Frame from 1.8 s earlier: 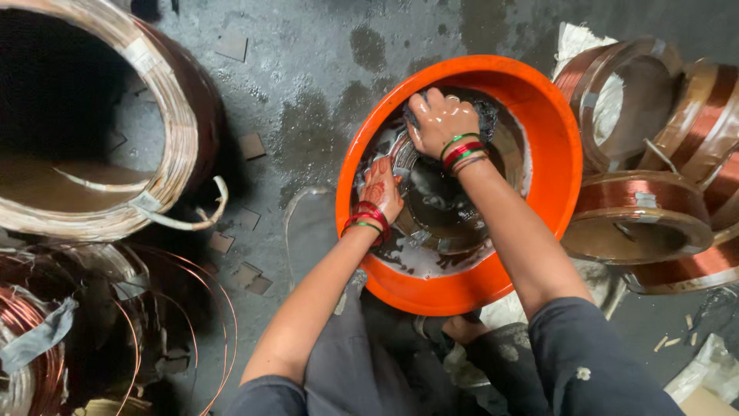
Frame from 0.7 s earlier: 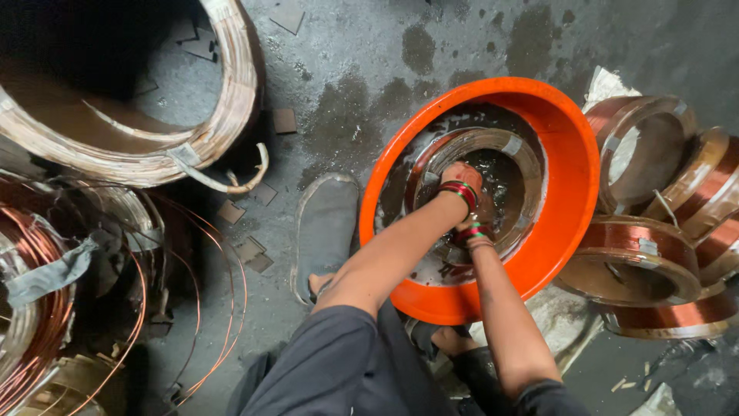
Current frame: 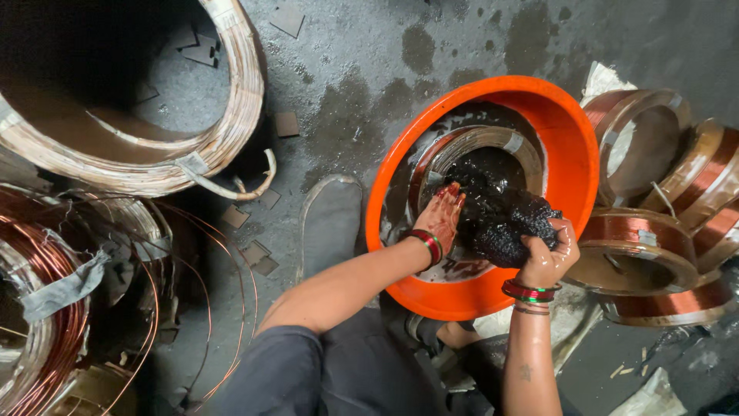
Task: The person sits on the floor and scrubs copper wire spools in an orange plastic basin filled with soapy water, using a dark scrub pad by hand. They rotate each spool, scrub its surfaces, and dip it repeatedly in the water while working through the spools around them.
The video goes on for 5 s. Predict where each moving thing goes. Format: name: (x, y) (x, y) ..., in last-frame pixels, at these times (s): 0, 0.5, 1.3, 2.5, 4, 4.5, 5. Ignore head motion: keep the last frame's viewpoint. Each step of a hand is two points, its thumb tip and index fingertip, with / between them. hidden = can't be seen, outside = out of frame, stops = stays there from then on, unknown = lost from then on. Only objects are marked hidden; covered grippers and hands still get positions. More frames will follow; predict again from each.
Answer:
dark scrub pad: (508, 229) (471, 210) (442, 216) (451, 163) (453, 152) (461, 139) (493, 119)
left hand: (457, 230)/(458, 196) (434, 225)/(440, 202) (410, 158)/(423, 167) (420, 167)/(433, 179) stops
right hand: (529, 237)/(541, 227) (476, 213)/(488, 208) (423, 221)/(433, 216) (433, 168)/(445, 171) (434, 160)/(446, 163) (454, 132)/(464, 132) (487, 110)/(500, 120)

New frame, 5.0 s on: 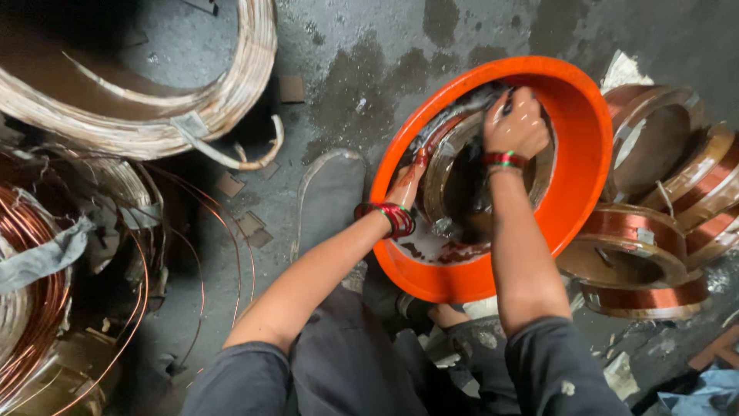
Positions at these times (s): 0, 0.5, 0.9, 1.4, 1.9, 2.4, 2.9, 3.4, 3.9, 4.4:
dark scrub pad: (506, 102) (516, 113) (480, 161) (478, 192) (453, 170) (450, 179) (448, 185) (447, 187) (446, 186) (490, 204)
left hand: (425, 147)/(436, 157) (451, 195)/(423, 148) (457, 189)/(443, 131) (443, 144)/(443, 124) (430, 138)/(448, 130) (434, 140)/(448, 130) (425, 133)/(451, 130) (424, 136)/(445, 133) stops
right hand: (501, 91)/(513, 103) (526, 96)/(535, 107) (464, 168)/(488, 153) (477, 182)/(487, 163) (441, 162)/(451, 164) (431, 178)/(439, 180) (436, 178)/(444, 182) (432, 180)/(442, 184) (435, 172)/(444, 174) (534, 184)/(532, 188)

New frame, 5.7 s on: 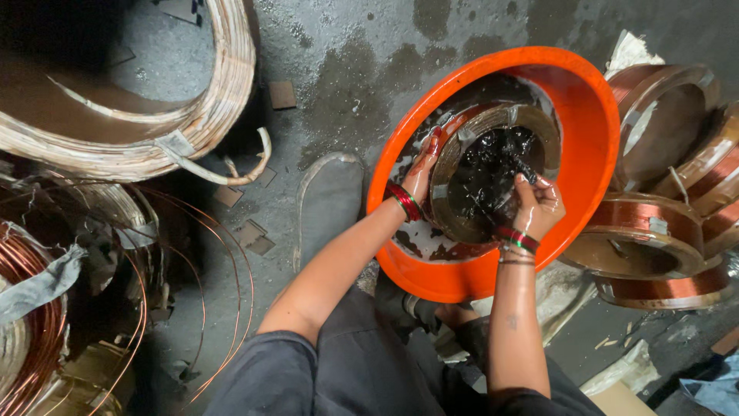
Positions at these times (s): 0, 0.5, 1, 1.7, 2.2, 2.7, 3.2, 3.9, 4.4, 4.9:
dark scrub pad: (494, 179) (483, 191) (478, 143) (477, 99) (485, 98) (494, 88) (508, 81) (483, 168) (453, 149) (455, 139)
left hand: (434, 137)/(450, 129) (435, 136)/(449, 127) (432, 130)/(450, 123) (431, 128)/(445, 121) (427, 128)/(446, 121) (424, 127)/(448, 119) (444, 132)/(454, 115) (453, 138)/(450, 115) (440, 130)/(456, 125) (441, 130)/(450, 114)
right hand: (519, 175)/(528, 177) (496, 191)/(509, 178) (460, 152)/(471, 127) (465, 95)/(480, 100) (471, 105)/(486, 105) (477, 97)/(490, 99) (510, 71)/(519, 82) (455, 159)/(459, 150) (435, 158)/(446, 137) (443, 126)/(455, 125)

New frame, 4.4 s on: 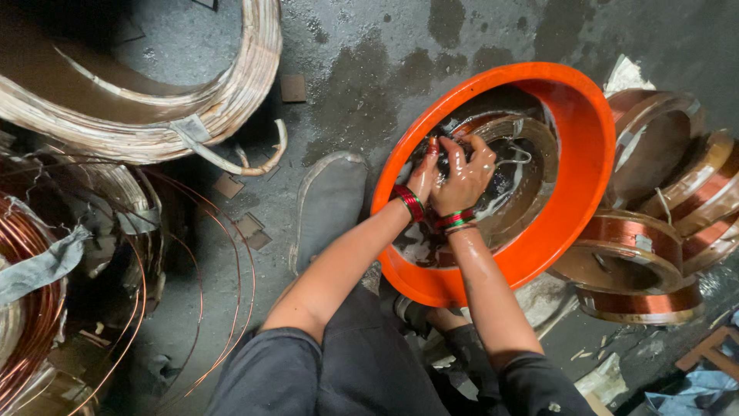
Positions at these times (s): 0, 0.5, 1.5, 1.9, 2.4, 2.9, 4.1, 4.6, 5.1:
dark scrub pad: (455, 156) (457, 147) (444, 164) (486, 118) (491, 116) (480, 203) (492, 124) (499, 105) (502, 100)
left hand: (441, 136)/(455, 133) (442, 137)/(451, 122) (428, 140)/(442, 130) (416, 136)/(439, 129) (431, 137)/(440, 125) (462, 175)/(478, 115) (426, 130)/(443, 125) (423, 129)/(438, 124) (427, 129)/(442, 116)
right hand: (436, 164)/(449, 144) (445, 133)/(458, 133) (431, 171)/(440, 159) (476, 106)/(482, 106) (484, 105)/(487, 102) (497, 190)/(504, 204) (480, 110)/(486, 119) (505, 89)/(506, 103) (525, 73)/(518, 91)

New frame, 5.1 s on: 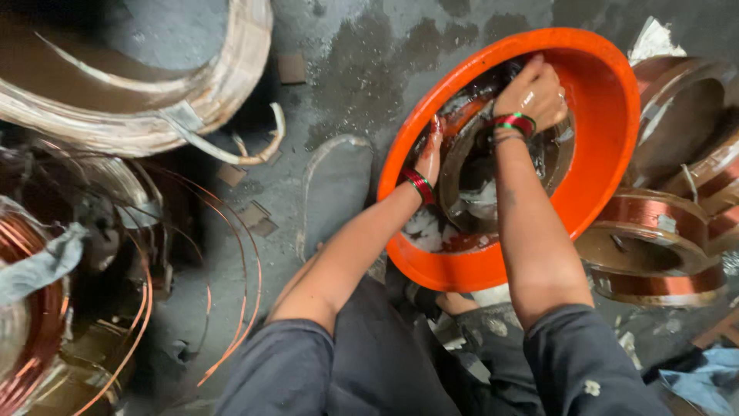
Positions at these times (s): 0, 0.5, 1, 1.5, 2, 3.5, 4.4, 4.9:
dark scrub pad: (516, 74) (505, 159) (510, 130) (473, 137) (509, 88) (546, 71) (484, 154) (492, 169)
left hand: (436, 108)/(452, 94) (443, 108)/(457, 106) (443, 107)/(453, 106) (444, 108)/(460, 107) (441, 109)/(457, 100) (436, 115)/(444, 105) (492, 129)/(503, 87) (430, 117)/(456, 107)
right hand: (542, 43)/(533, 63) (474, 185)/(492, 169) (490, 114)/(494, 114) (457, 139)/(488, 115) (496, 90)/(513, 93) (541, 69)/(547, 71) (455, 173)/(467, 154) (471, 155)/(477, 158)

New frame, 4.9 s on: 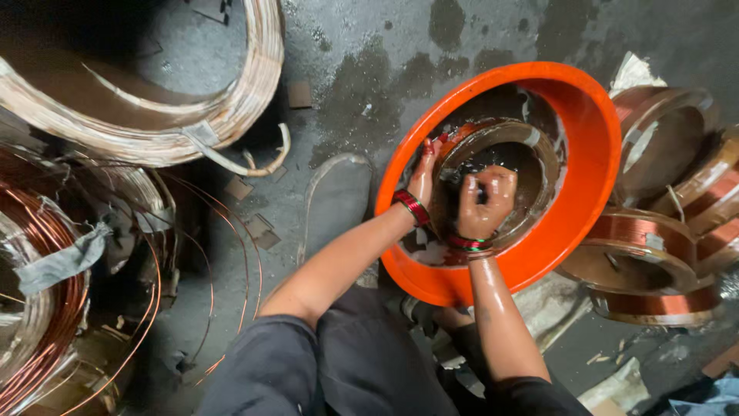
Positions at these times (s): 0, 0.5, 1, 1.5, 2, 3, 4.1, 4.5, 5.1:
dark scrub pad: (485, 187) (504, 118) (505, 111) (509, 110) (512, 108) (510, 157) (477, 177) (479, 121) (477, 133)
left hand: (426, 138)/(451, 130) (434, 136)/(444, 126) (436, 133)/(452, 124) (436, 132)/(451, 125) (432, 133)/(448, 126) (458, 149)/(441, 115) (433, 126)/(443, 116) (434, 130)/(445, 119) (430, 130)/(444, 123)
right hand: (465, 174)/(471, 176) (493, 116)/(492, 116) (485, 102)/(488, 100) (497, 96)/(502, 92) (497, 98)/(501, 90) (592, 113)/(589, 109) (473, 193)/(480, 164) (473, 109)/(483, 121) (474, 120)/(478, 133)

